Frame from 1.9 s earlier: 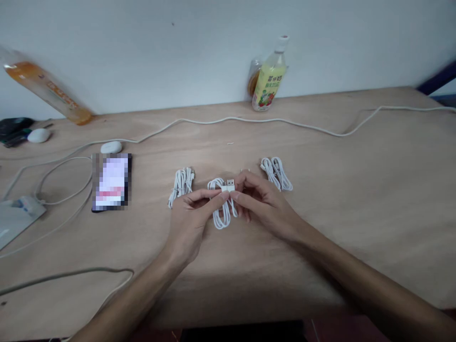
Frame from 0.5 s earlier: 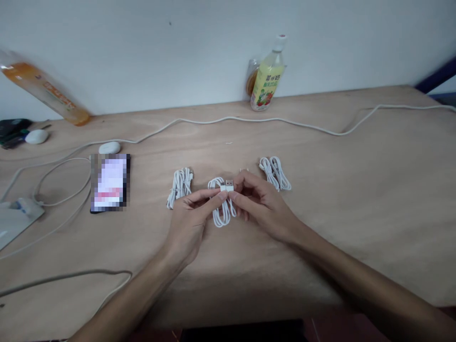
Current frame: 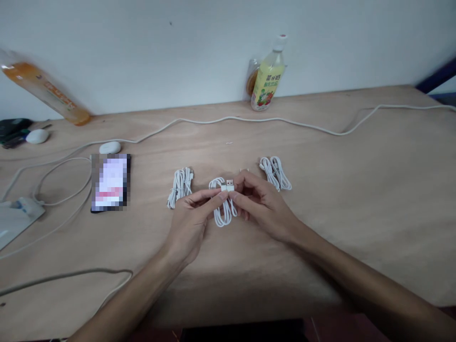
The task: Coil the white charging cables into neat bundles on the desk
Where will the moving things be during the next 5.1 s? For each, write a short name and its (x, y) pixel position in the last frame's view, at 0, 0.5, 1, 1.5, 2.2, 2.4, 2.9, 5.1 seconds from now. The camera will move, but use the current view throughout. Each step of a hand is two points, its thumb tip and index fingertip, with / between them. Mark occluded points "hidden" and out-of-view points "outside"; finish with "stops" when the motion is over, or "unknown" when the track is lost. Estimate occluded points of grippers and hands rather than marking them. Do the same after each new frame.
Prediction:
right hand: (225, 192)/(237, 200) (225, 193)/(237, 200) (226, 194)/(238, 201) (226, 193)/(237, 200) (228, 192)/(237, 199) (228, 191)/(237, 199) (226, 188)/(234, 195) (281, 191)/(280, 198)

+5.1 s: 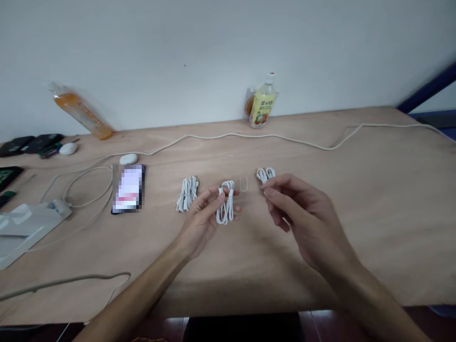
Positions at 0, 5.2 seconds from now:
right hand: (270, 194)/(270, 200) (279, 186)/(272, 185)

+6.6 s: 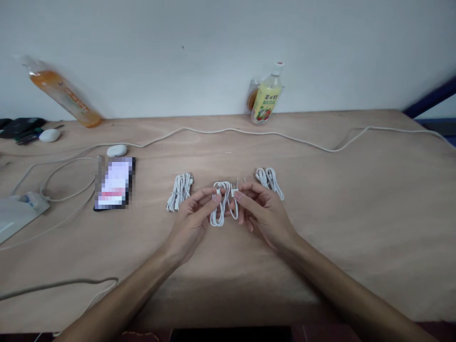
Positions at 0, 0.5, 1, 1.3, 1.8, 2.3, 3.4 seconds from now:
white USB charging cable: (223, 202) (219, 204) (221, 200) (222, 201) (212, 198) (212, 200) (223, 199)
left hand: (227, 194)/(227, 191) (222, 192)/(219, 191) (228, 198)/(221, 190) (231, 208)/(223, 184) (217, 188)/(225, 182) (214, 185)/(223, 178) (222, 195)/(219, 180)
right hand: (230, 192)/(231, 196) (226, 200)/(225, 197) (235, 193)/(236, 192) (237, 191)/(235, 190) (222, 207)/(228, 199) (229, 195)/(231, 200) (248, 179)/(246, 185)

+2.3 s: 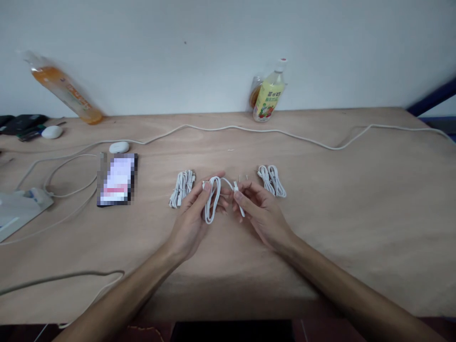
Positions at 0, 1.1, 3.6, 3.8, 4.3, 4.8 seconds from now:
white USB charging cable: (215, 197) (226, 195) (231, 193) (233, 191) (230, 194) (226, 194)
left hand: (217, 181)/(226, 174) (225, 192)/(222, 177) (225, 187)/(233, 188) (229, 188)/(237, 196) (223, 191)/(234, 197) (216, 185)/(214, 199)
right hand: (232, 191)/(234, 196) (251, 175)/(248, 181) (228, 192)/(229, 205) (230, 188)/(227, 201) (227, 193)/(233, 209) (228, 192)/(235, 208)

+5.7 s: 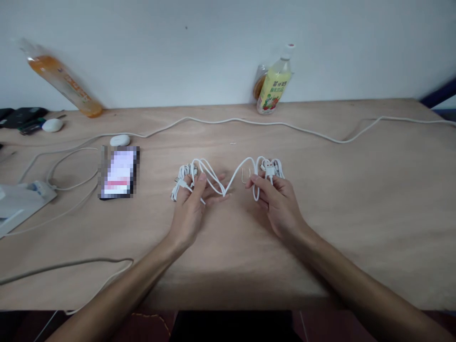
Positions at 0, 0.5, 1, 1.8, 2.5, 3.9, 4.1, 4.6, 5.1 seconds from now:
white USB charging cable: (224, 185) (224, 188) (229, 193) (221, 186) (216, 189) (218, 187) (219, 187) (228, 190) (235, 190)
left hand: (215, 172)/(207, 176) (223, 178)/(208, 189) (239, 189)/(223, 197) (211, 173)/(211, 189) (201, 166)/(203, 178) (214, 173)/(210, 187) (212, 174)/(210, 190) (210, 175)/(210, 186) (214, 178)/(233, 176)
right hand: (246, 174)/(249, 187) (243, 177)/(243, 189) (228, 198)/(228, 208) (227, 201)/(229, 212) (234, 191)/(237, 212) (243, 180)/(247, 206) (242, 182)/(251, 207) (242, 183)/(247, 208) (244, 174)/(239, 192)

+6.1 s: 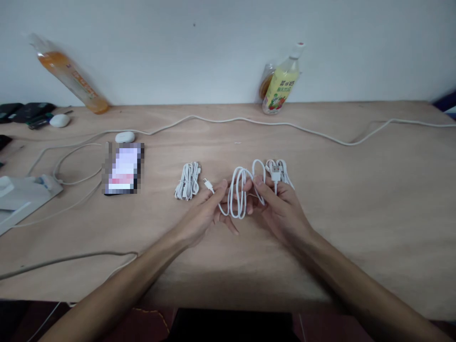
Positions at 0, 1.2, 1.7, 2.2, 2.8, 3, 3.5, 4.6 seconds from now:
white USB charging cable: (239, 191) (237, 194) (236, 194) (238, 191) (234, 185) (234, 186) (232, 188) (228, 188)
left hand: (235, 181)/(250, 188) (232, 182)/(240, 169) (234, 175)/(250, 198) (243, 182)/(249, 190) (231, 173)/(242, 178) (223, 173)/(232, 166) (214, 173)/(229, 164) (211, 173)/(224, 162)
right hand: (252, 177)/(242, 193) (242, 182)/(231, 198) (247, 185)/(238, 201) (248, 176)/(240, 191) (249, 171)/(249, 191) (247, 174)/(246, 190) (253, 168)/(245, 187) (239, 183)/(237, 189)

